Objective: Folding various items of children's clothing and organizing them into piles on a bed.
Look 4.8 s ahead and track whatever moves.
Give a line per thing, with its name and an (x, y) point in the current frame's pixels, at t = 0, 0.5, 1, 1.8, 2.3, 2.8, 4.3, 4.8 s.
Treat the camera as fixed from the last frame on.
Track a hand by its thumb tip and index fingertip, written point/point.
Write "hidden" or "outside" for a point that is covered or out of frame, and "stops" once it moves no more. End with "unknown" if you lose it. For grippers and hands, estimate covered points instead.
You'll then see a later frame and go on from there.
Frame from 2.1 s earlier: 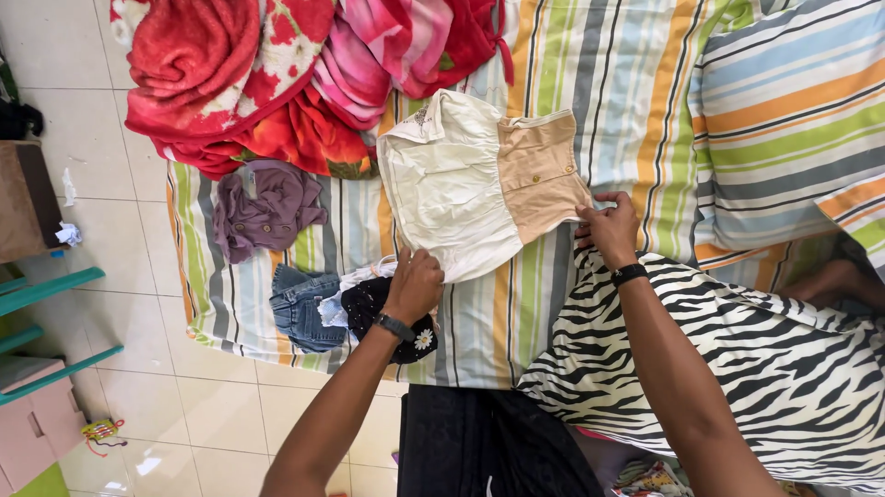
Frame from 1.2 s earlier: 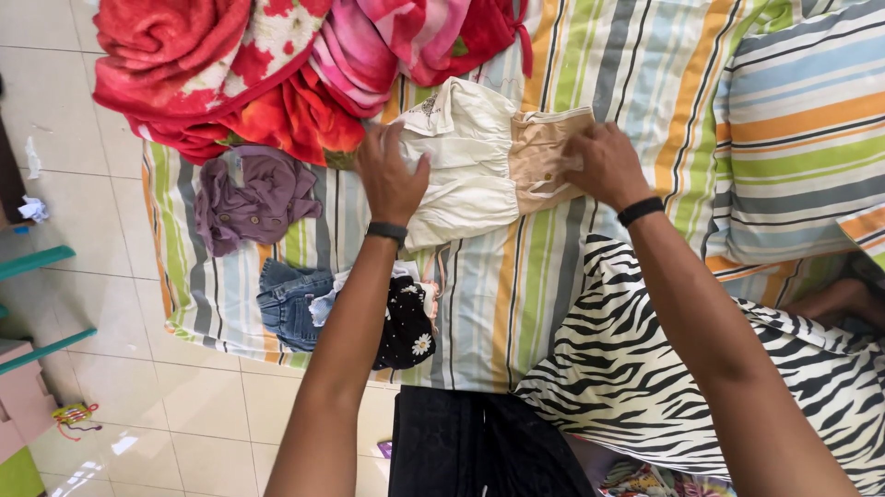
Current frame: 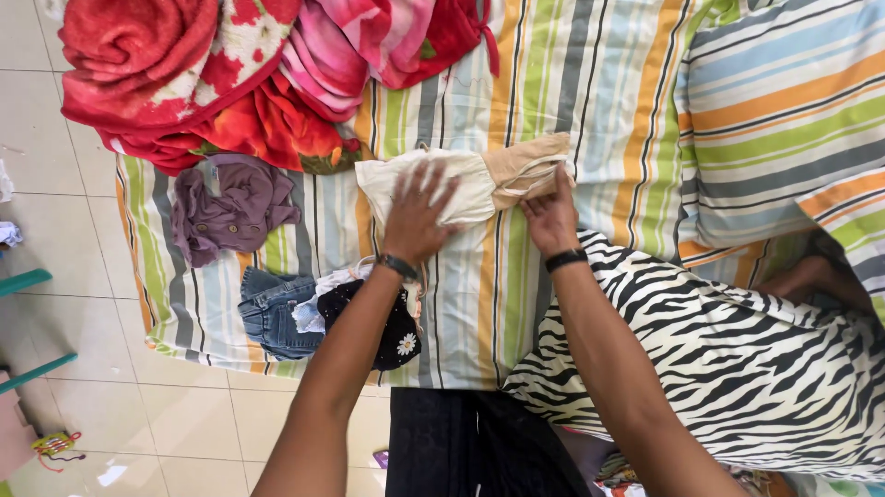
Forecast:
cream and tan dress: (467, 184) (447, 194) (417, 198) (427, 350) (360, 320) (357, 308) (356, 328) (356, 328)
purple buttoned top: (231, 207) (231, 207) (231, 207) (231, 207) (231, 207) (231, 207) outside outside
left hand: (461, 226)/(455, 177) (436, 225)/(432, 190) (402, 222)/(380, 216) (415, 364)/(411, 340) (329, 341)/(284, 335) (361, 344)/(338, 316) unknown
right hand: (562, 169)/(543, 178) (497, 188)/(513, 182) (442, 203)/(461, 173) (441, 386)/(453, 334) (378, 330)/(392, 308) (363, 329)/(365, 285) outside unknown

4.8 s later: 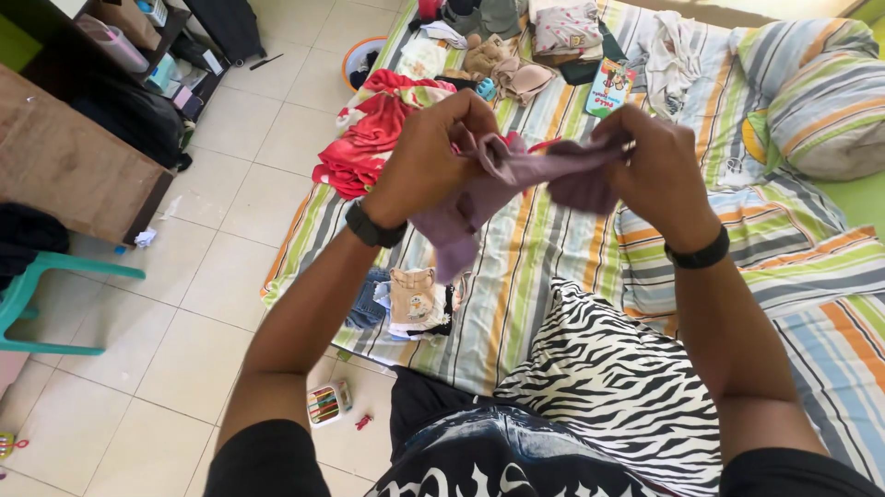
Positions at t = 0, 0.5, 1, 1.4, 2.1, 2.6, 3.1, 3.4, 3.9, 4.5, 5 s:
purple buttoned top: (505, 186) (493, 181) (503, 210) (499, 240) (550, 152) (521, 224) (528, 211) (522, 222) (521, 219) (513, 213) (492, 224)
left hand: (505, 165)/(488, 137) (417, 154)/(415, 141) (520, 157)/(521, 146) (494, 268)/(496, 250) (488, 157)/(496, 148) (475, 239)/(479, 236) (501, 187)/(494, 175) (499, 185)/(498, 180) (494, 198)/(496, 185) (510, 201)/(503, 194) (490, 218)/(464, 217)
right hand: (611, 152)/(602, 138) (557, 163)/(572, 159) (531, 234)/(534, 241) (542, 257)/(540, 270) (603, 164)/(597, 158) (564, 268)/(570, 267) (571, 187)/(581, 186) (546, 187)/(553, 165) (567, 221)/(570, 219) (538, 205)/(540, 198) (506, 210)/(513, 210)

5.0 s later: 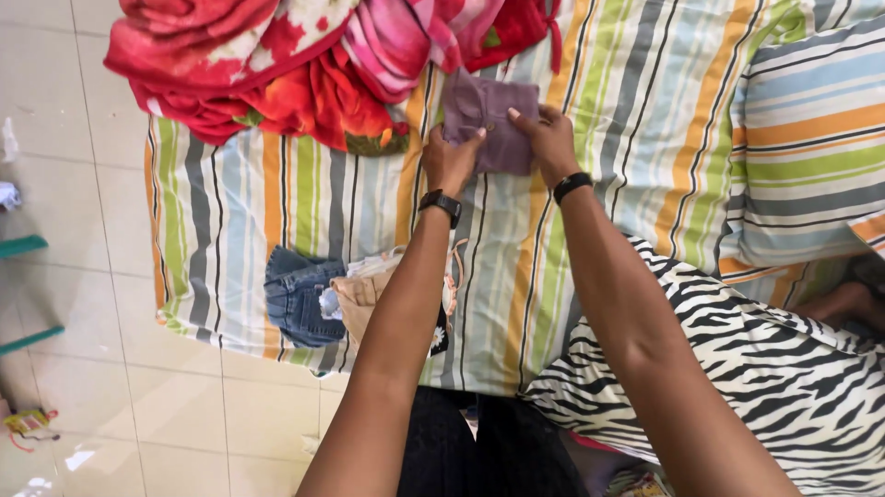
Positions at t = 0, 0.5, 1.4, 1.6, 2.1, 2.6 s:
cream and tan dress: (361, 297) (361, 297) (361, 297) (361, 297) (387, 289) (397, 300)
purple buttoned top: (489, 121) (478, 314) (385, 322) (376, 328) (407, 329) (410, 345)
stack of folded clothes with black daisy garment: (440, 320) (440, 320) (440, 320) (440, 320) (345, 315) (347, 326)
left hand: (485, 133)/(437, 128) (472, 359)/(493, 346) (360, 327)/(348, 317) (359, 332)/(352, 320) (390, 340)/(356, 336) (372, 353)/(379, 332)
right hand: (516, 114)/(530, 107) (506, 338)/(520, 309) (411, 322)/(416, 305) (386, 344)/(399, 308) (413, 346)/(429, 319) (419, 365)/(420, 332)

